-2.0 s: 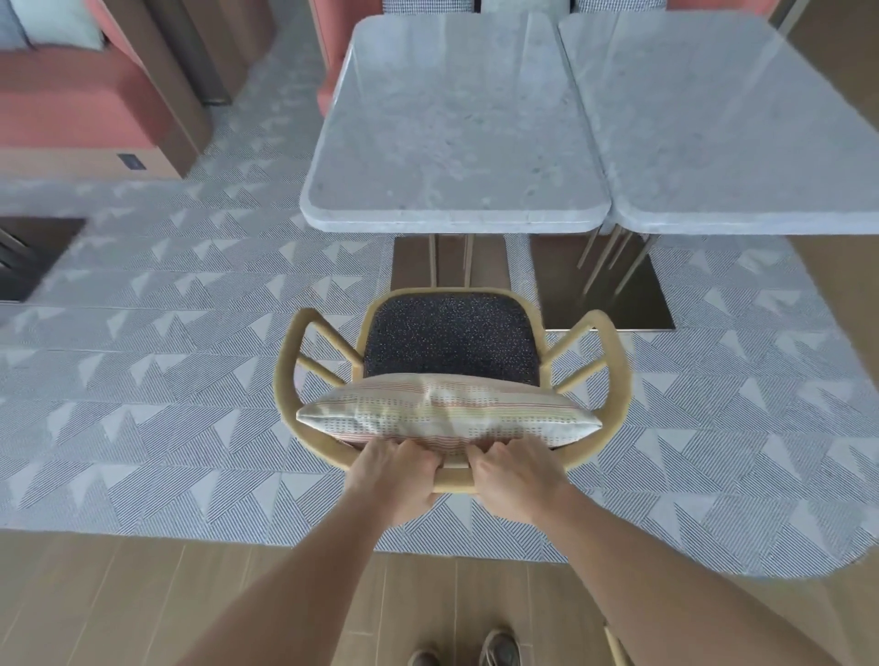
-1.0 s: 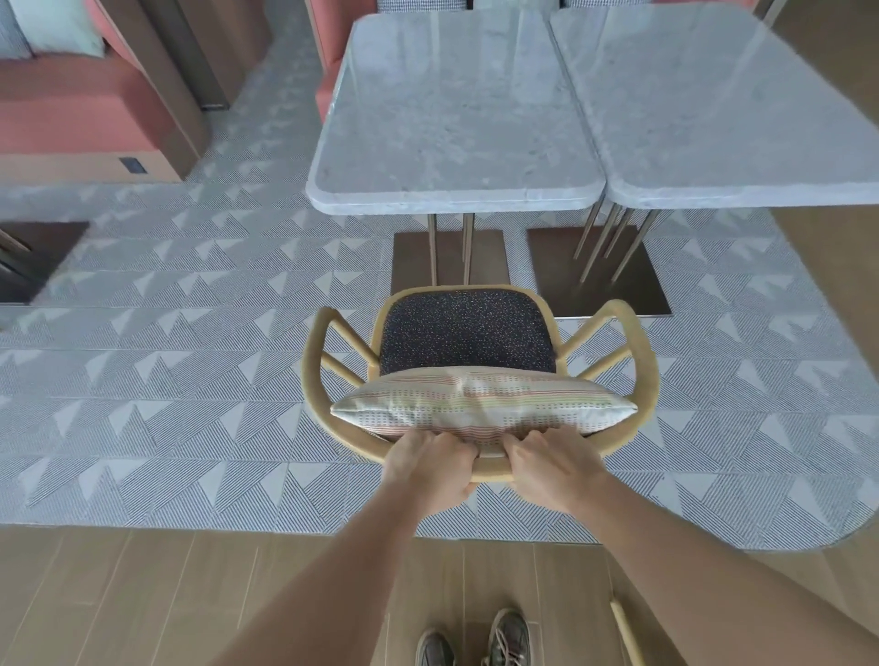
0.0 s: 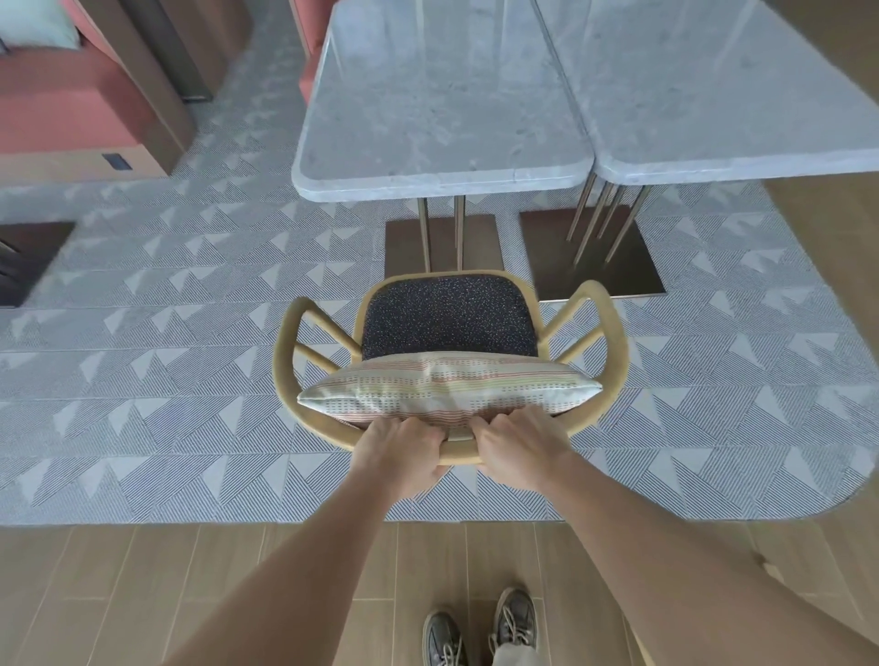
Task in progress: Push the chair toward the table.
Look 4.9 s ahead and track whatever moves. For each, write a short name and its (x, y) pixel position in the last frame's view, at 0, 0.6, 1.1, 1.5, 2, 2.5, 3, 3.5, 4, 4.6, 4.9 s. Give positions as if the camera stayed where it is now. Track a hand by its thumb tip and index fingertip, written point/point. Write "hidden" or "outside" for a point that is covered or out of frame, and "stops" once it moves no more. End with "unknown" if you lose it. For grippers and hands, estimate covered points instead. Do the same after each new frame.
wooden armchair with striped cushion: (450, 360) (449, 378) stops
left hand: (444, 447)/(430, 442) (418, 413)/(418, 389) unknown
right hand: (482, 438)/(487, 427) (455, 431)/(465, 394) unknown

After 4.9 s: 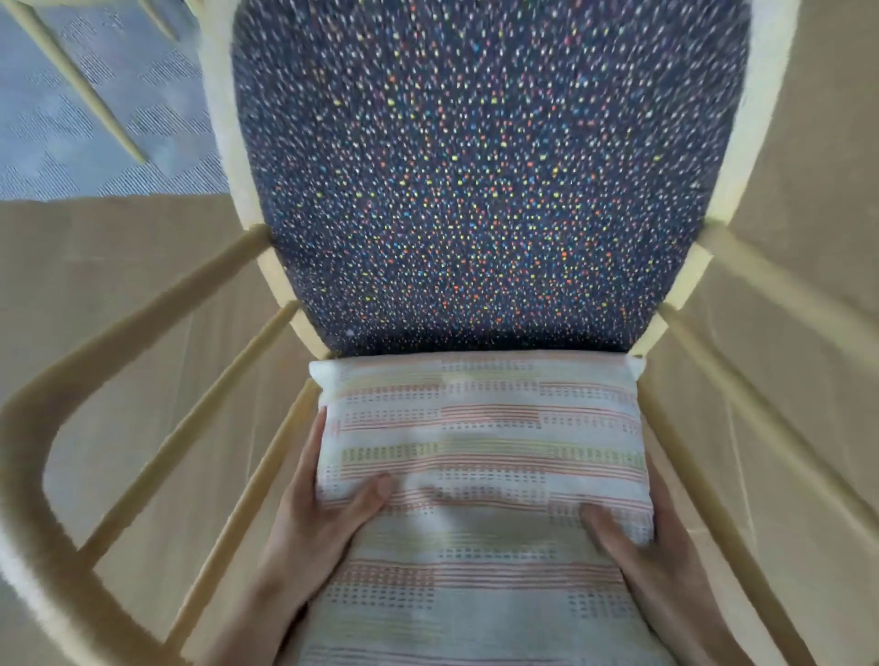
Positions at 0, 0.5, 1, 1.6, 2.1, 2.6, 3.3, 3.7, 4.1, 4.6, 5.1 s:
wooden armchair with striped cushion: (478, 350) (499, 80) outside outside outside outside outside outside outside outside outside
left hand: (393, 478)/(343, 400) (373, 72)/(322, 79) outside outside outside outside outside outside outside outside outside
right hand: (572, 497)/(618, 436) (642, 68)/(652, 110) outside outside outside outside outside outside outside outside outside

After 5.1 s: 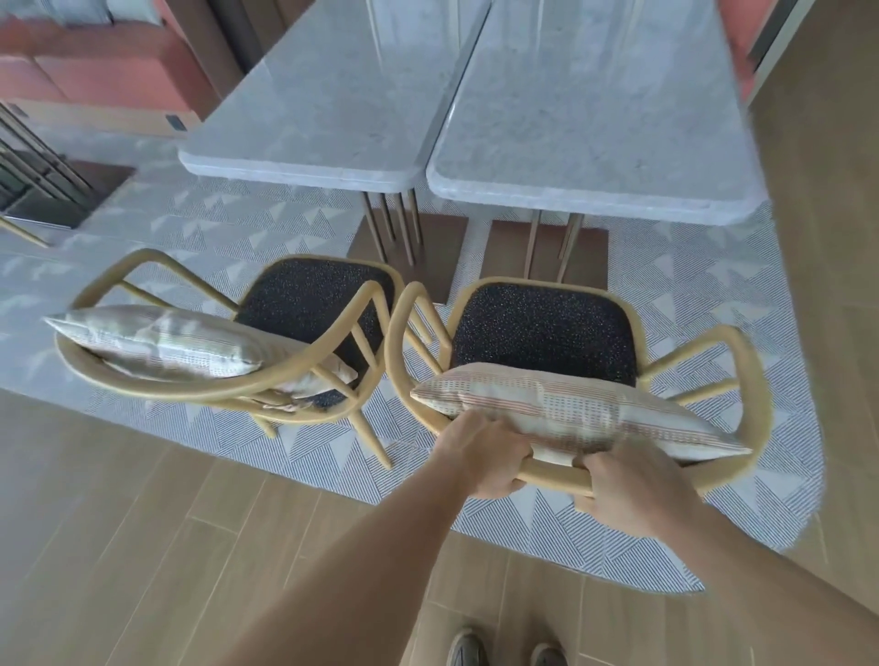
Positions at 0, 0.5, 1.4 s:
wooden armchair with striped cushion: (556, 384) (522, 375) (574, 388)
left hand: (527, 468)/(516, 463) (480, 448)/(471, 442) (542, 467)/(532, 457)
right hand: (569, 488)/(583, 476) (532, 459)/(535, 451) (593, 485)/(595, 471)

